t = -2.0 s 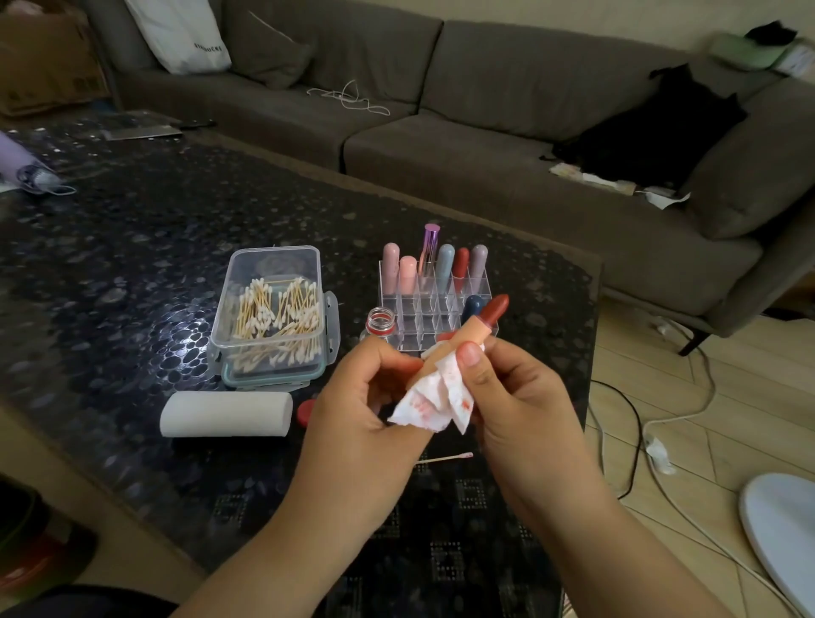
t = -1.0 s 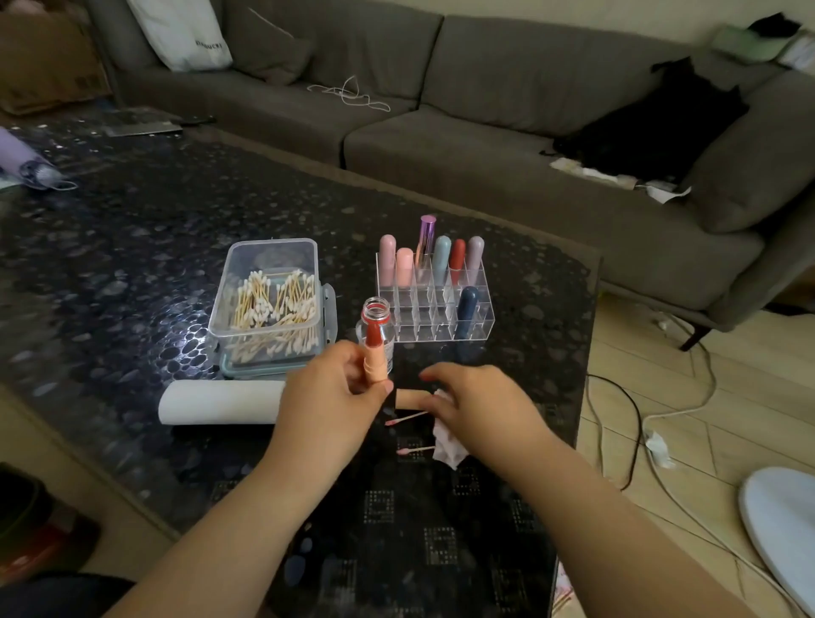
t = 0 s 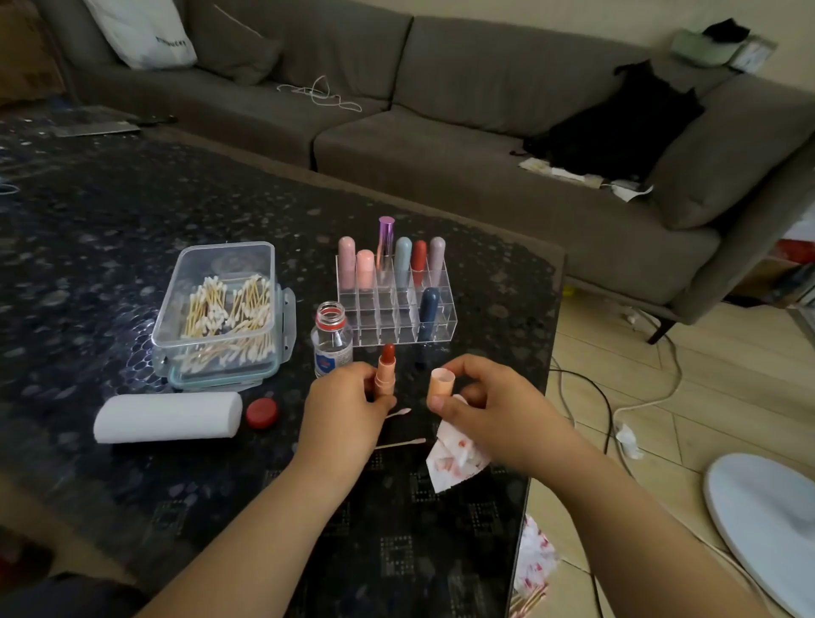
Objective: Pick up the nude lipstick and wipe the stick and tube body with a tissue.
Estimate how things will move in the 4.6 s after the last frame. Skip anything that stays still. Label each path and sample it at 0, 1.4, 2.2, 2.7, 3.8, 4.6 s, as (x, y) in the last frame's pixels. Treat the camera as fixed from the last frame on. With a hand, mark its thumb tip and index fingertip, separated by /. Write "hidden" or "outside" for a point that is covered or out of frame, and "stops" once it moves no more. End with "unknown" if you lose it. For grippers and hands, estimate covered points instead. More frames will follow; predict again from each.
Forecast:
nude lipstick tube with red stick: (386, 371) (326, 398) stops
nude lipstick cap: (441, 386) (319, 415) (323, 420) (311, 423) (349, 425) (343, 423)
stained white tissue: (455, 455) (397, 443) (377, 406) (376, 420) (402, 419) (390, 431)
left hand: (393, 389)/(389, 385) (308, 416)/(329, 409) (310, 414)/(337, 413) (308, 432)/(336, 395) (338, 408)/(349, 397) (344, 434)/(345, 412)
right hand: (427, 393)/(428, 374) (377, 411)/(372, 408) (334, 420)/(334, 399) (342, 418)/(336, 412) (364, 419)/(358, 417) (361, 417)/(355, 418)

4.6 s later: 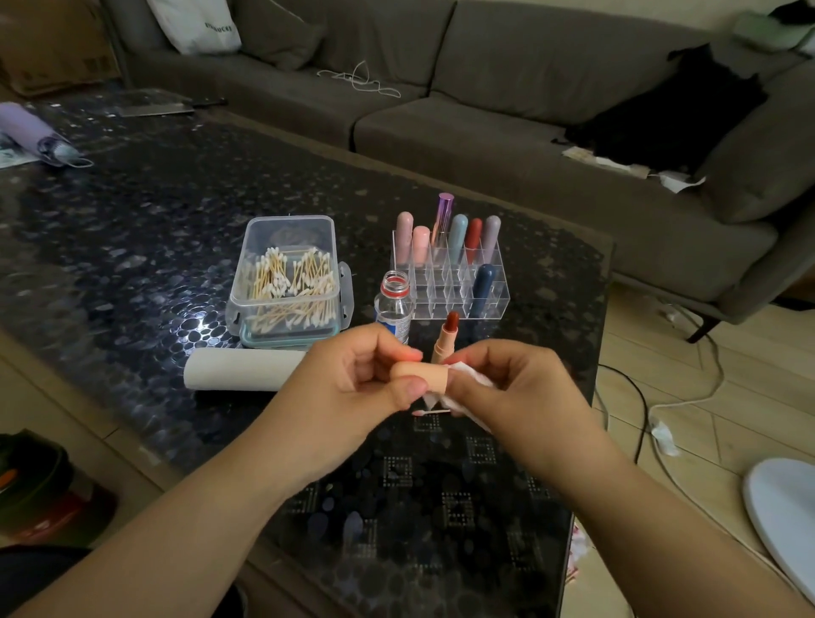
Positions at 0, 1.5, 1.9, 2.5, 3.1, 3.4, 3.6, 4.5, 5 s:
nude lipstick cap: (420, 377) (390, 363) (394, 368) stops
stained white tissue: (465, 386) (491, 363) (490, 370) hidden hidden hidden hidden hidden (489, 371)
wooden cotton swab: hidden hidden hidden hidden hidden hidden hidden (298, 234) (444, 247)
left hand: (422, 387)/(424, 366) (396, 367)/(400, 340) (403, 358)/(401, 342) (366, 362)/(364, 339) (230, 266)/(225, 253) (227, 262)/(227, 253) (228, 265)/(226, 254) (247, 281)/(245, 272) (387, 322)/(369, 279)
right hand: (436, 373)/(433, 372) (490, 357)/(492, 349) (487, 352)/(490, 344) (405, 380)/(401, 373) (299, 260)/(303, 274) (279, 271)/(292, 265) (280, 266)/(297, 266) (298, 241)/(297, 246) (460, 251)/(439, 252)

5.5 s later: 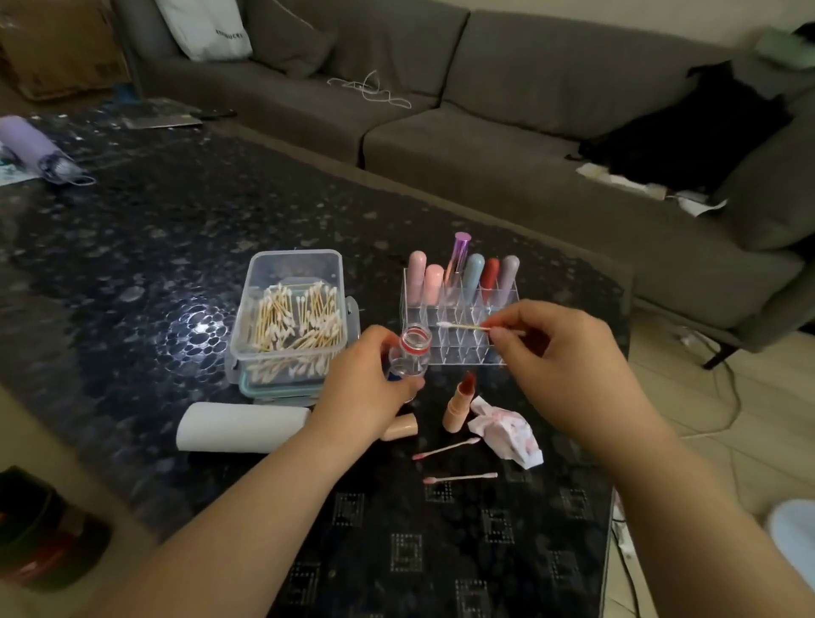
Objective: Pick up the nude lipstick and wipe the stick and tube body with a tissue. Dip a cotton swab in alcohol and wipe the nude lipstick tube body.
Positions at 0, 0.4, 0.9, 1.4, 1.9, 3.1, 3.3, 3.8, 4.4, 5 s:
nude lipstick tube with red stick: (458, 403) (458, 403) (458, 403) (458, 403) (458, 403) (441, 361) (432, 365) (442, 369) (449, 366) (451, 363)
wooden cotton swab: (478, 327) (463, 347) (457, 346) (507, 333) (562, 345) (535, 354) (523, 356) (525, 344) (536, 345) (542, 342)
left hand: (424, 375)/(410, 343) (407, 370)/(412, 323) (405, 370)/(418, 317) (422, 367)/(405, 347) (456, 399)/(443, 371) (465, 403)/(454, 372) (452, 408)/(447, 378) (462, 416)/(456, 382) (449, 395)/(475, 377) (466, 403)/(465, 372)
right hand: (491, 328)/(476, 325) (474, 345)/(465, 337) (469, 353)/(461, 344) (522, 332)/(510, 331) (584, 352)/(560, 353) (538, 356)/(518, 364) (523, 360)/(506, 364) (529, 344)/(507, 353) (539, 345)/(516, 353) (542, 337)/(523, 354)

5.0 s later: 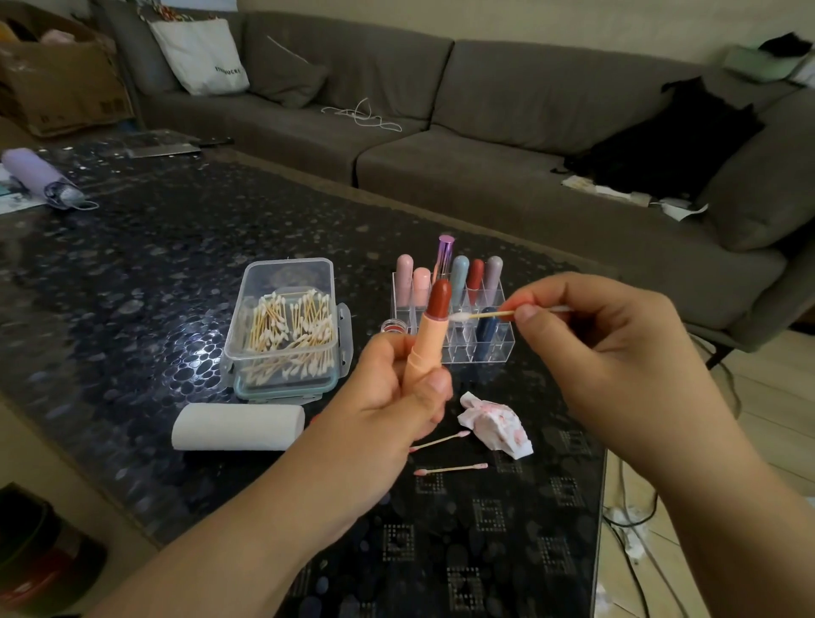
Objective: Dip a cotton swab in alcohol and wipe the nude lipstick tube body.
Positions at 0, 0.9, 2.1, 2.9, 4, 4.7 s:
nude lipstick tube with red stick: (428, 340) (444, 335) (448, 342) (449, 341) (438, 329) (435, 331)
wooden cotton swab: (508, 312) (518, 307) (530, 303) (527, 310) (505, 317) (496, 327)
left hand: (443, 377)/(444, 352) (443, 357)/(477, 354) (449, 370)/(484, 363) (443, 359)/(475, 362) (436, 348)/(464, 352) (446, 354)/(452, 359)
right hand: (509, 308)/(491, 325) (524, 303)/(500, 320) (539, 298)/(513, 314) (530, 305)/(508, 321) (499, 322)/(485, 331) (494, 335)/(478, 341)

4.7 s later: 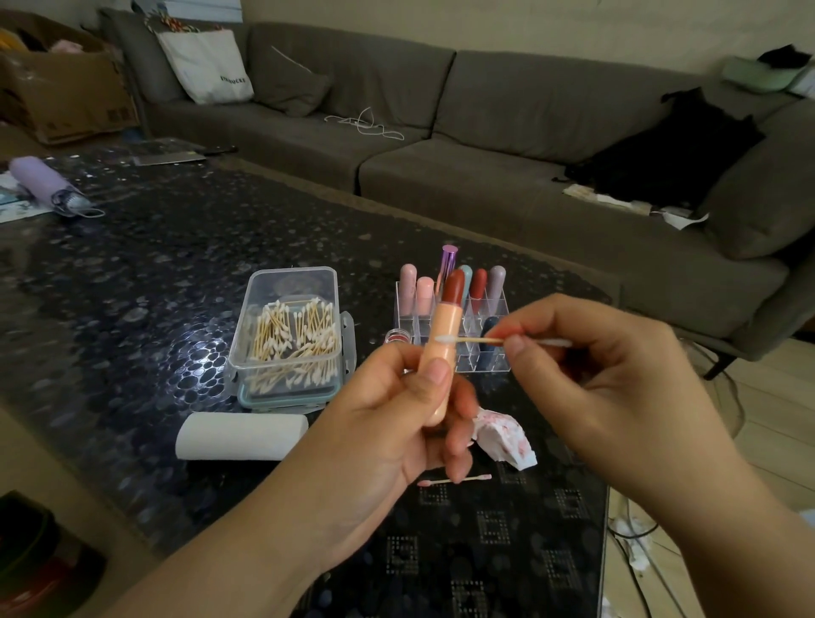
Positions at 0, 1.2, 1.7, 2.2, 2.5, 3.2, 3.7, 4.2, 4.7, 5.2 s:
nude lipstick tube with red stick: (441, 344) (442, 338) (437, 339) (444, 332) (443, 339) (447, 336) (457, 337) (438, 335) (450, 329) (453, 330)
wooden cotton swab: (502, 340) (512, 325) (501, 341) (517, 317) (515, 319) (504, 339) (514, 316) (505, 333) (510, 331) (514, 329)
left hand: (452, 367)/(458, 371) (458, 386)/(453, 344) (462, 375)/(457, 353) (443, 364)/(470, 358) (453, 375)/(466, 366) (459, 375)/(475, 362) (467, 384)/(479, 365) (462, 378)/(448, 367) (462, 379)/(470, 357) (466, 377)/(469, 362)
right hand: (500, 348)/(484, 355) (509, 334)/(492, 340) (501, 350)/(483, 356) (514, 323)/(498, 331) (517, 332)/(494, 333) (504, 345)/(487, 354) (517, 327)/(496, 328) (502, 341)/(485, 347) (514, 329)/(491, 340) (512, 337)/(495, 346)

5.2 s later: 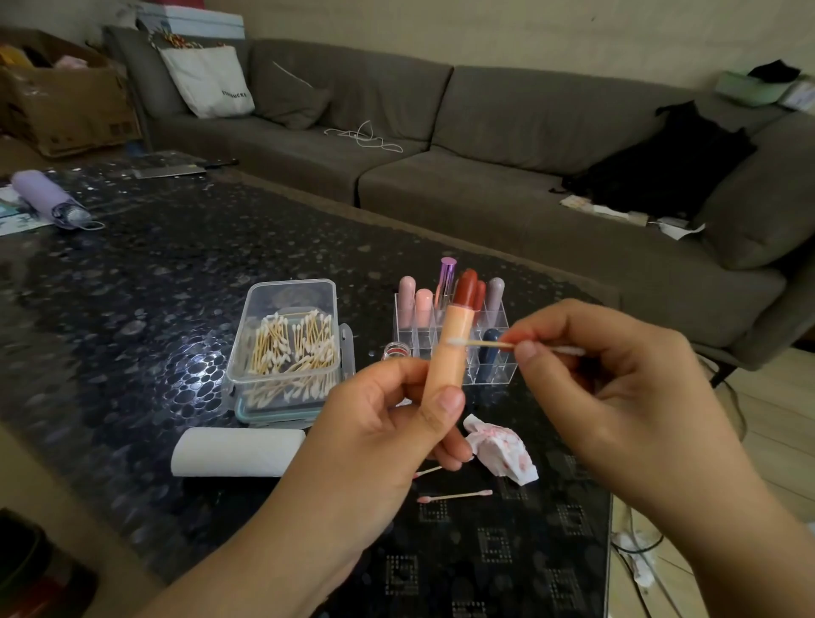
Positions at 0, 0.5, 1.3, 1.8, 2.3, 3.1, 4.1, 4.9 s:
wooden cotton swab: (513, 345) (525, 327) (521, 339) (522, 326) (524, 329) (538, 317) (520, 341) (503, 352)
left hand: (465, 394)/(469, 378) (467, 395)/(473, 376) (468, 398)/(472, 378) (468, 400)/(472, 377) (471, 399)/(474, 384) (473, 399)/(462, 388) (478, 400)/(461, 384) (472, 396)/(446, 372)
right hand: (512, 353)/(495, 362) (520, 338)/(504, 348) (521, 349)/(502, 361) (519, 336)/(501, 351) (532, 335)/(502, 356) (547, 319)/(514, 338) (523, 342)/(496, 362) (503, 352)/(485, 374)

